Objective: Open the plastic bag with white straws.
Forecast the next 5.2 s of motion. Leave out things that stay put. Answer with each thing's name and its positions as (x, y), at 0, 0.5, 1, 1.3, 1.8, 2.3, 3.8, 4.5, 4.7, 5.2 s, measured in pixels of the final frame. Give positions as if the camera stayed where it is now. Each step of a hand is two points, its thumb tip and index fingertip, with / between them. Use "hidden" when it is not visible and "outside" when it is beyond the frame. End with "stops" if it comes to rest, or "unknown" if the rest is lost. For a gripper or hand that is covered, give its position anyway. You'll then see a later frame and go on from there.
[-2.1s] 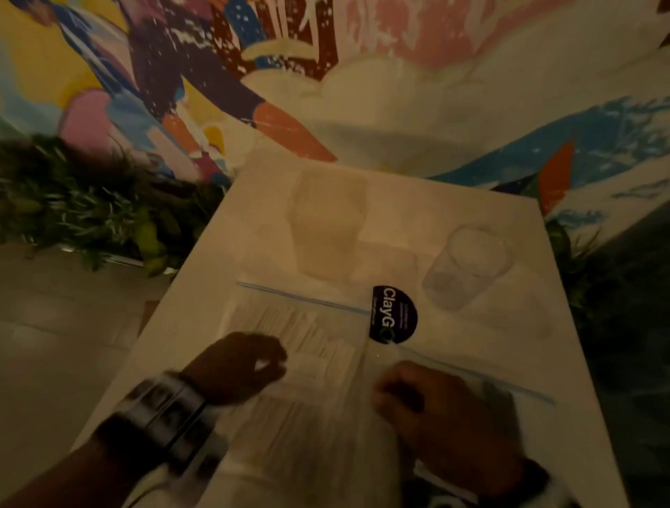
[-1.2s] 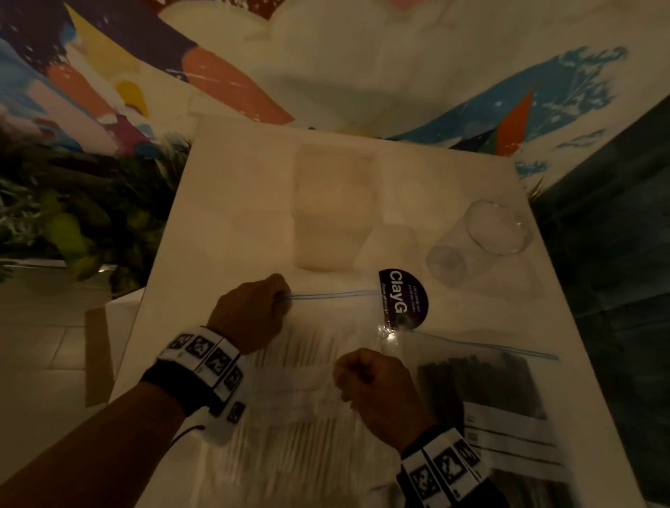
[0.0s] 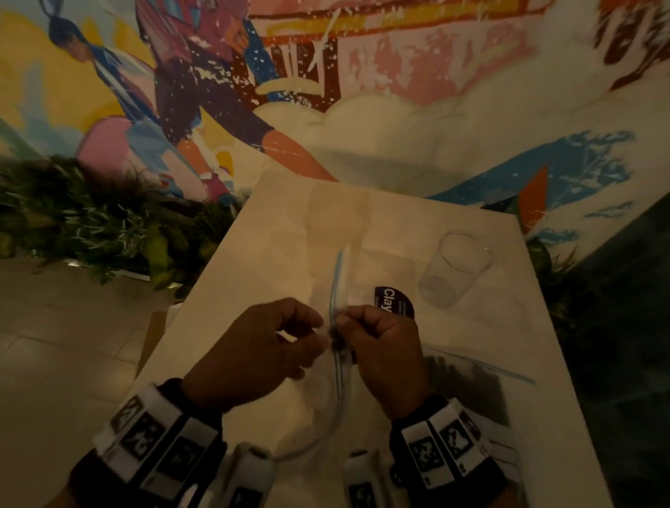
clear zip bag of white straws: (330, 403) (298, 373) (298, 379) (314, 386) (334, 376) (346, 377) (343, 377) (347, 381) stops
left hand: (323, 337)/(323, 324) (325, 287)/(323, 300) (320, 287)/(321, 300) (331, 290)/(333, 308) (358, 272)/(357, 289) (372, 296)/(362, 298) (355, 276)/(362, 285) (372, 276)/(368, 296) (373, 287)/(369, 300) (364, 289)/(367, 306)
right hand: (337, 314)/(327, 316) (312, 311)/(308, 314) (332, 274)/(320, 292) (338, 285)/(330, 297) (354, 290)/(347, 303) (366, 288)/(364, 298) (358, 297)/(355, 301) (366, 294)/(360, 302) (357, 297)/(357, 306) (376, 280)/(373, 298)

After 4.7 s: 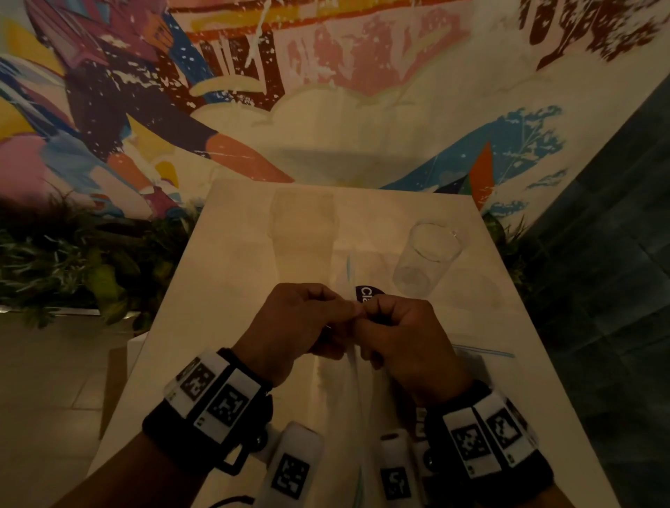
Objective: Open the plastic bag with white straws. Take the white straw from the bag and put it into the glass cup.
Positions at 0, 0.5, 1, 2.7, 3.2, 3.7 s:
clear zip bag of white straws: (349, 408) (350, 413) (344, 408) (338, 408) (319, 434) (360, 389)
left hand: (359, 302)/(357, 316) (349, 306)/(356, 324) (344, 284)/(347, 316) (277, 354)/(282, 320) unknown
right hand: (344, 315)/(346, 326) (361, 294)/(361, 314) (352, 294)/(341, 308) (393, 347)/(381, 336) (401, 364)/(378, 363) (349, 404)/(364, 360)

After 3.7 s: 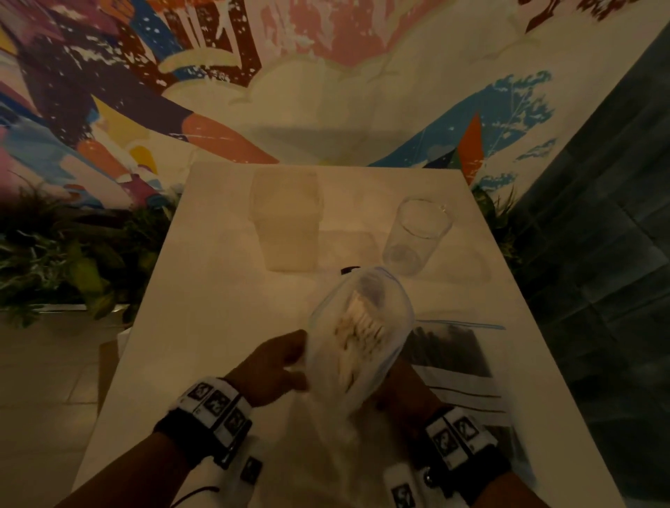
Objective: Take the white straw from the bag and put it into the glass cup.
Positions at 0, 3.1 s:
clear zip bag of white straws: (351, 372) (321, 366)
left hand: (312, 385)/(320, 335) (317, 416)/(297, 328)
right hand: (340, 387)/(354, 342) (332, 360)/(341, 344)

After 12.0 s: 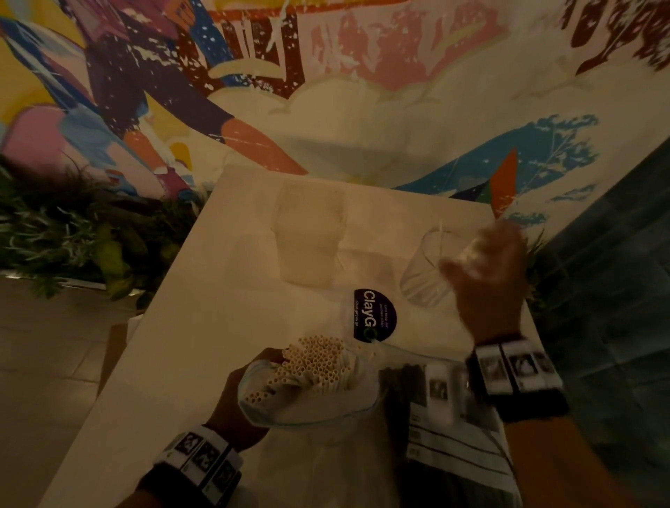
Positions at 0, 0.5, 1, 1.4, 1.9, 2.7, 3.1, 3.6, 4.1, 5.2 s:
small bunch of white straws: hidden (326, 365) (359, 357) (375, 365) (386, 359) (527, 223) (493, 233) (467, 251) hidden hidden

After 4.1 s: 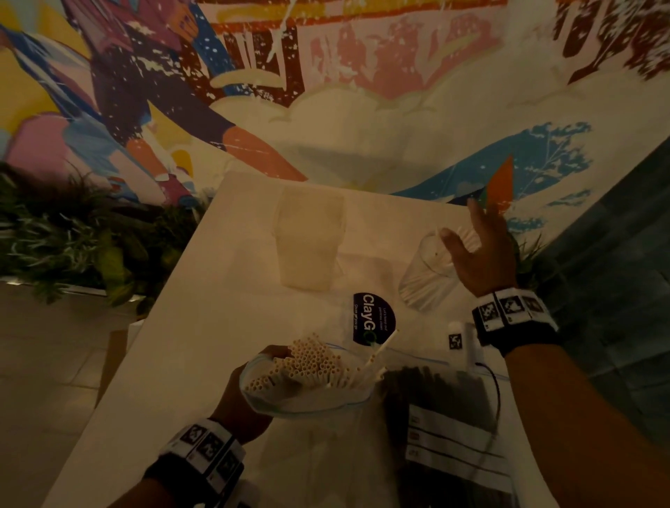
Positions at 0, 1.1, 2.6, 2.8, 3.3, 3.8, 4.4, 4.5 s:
small bunch of white straws: hidden (368, 360) (501, 304) (561, 242) (489, 234) (460, 256) hidden hidden
left hand: (292, 380)/(301, 360) (302, 386)/(306, 357) (288, 389)/(294, 373) (289, 391)/(299, 382) (303, 389)/(306, 361) (303, 401)/(303, 379) (300, 399)/(303, 366) (303, 395)/(302, 369)
right hand: (443, 230)/(470, 203) (351, 351)/(352, 352) (478, 280)/(518, 288) (544, 213)/(581, 217) (483, 204)/(500, 212) (471, 210)/(489, 230) (469, 219)/(505, 197) (453, 228)/(460, 214)

